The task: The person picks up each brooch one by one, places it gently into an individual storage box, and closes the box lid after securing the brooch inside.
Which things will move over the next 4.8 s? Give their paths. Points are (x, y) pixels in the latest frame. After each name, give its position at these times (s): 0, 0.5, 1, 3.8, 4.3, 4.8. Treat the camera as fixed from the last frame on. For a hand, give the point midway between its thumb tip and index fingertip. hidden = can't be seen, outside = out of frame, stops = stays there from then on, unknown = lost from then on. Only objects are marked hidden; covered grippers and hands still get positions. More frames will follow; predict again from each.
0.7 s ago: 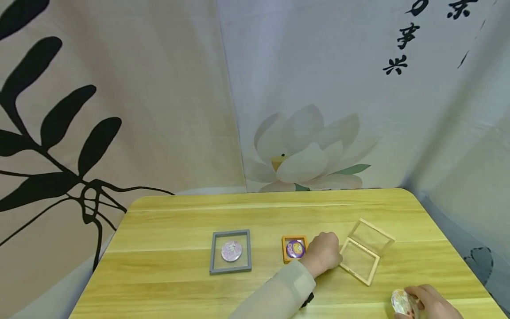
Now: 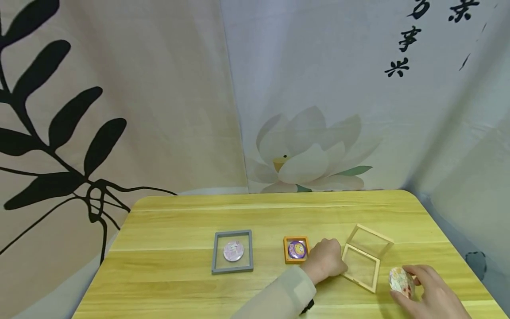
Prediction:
round cream floral brooch: (401, 282) (389, 274) (376, 269) (361, 269) stops
right hand: (389, 278) (379, 271) (367, 267) (379, 238) (376, 240) (376, 254)

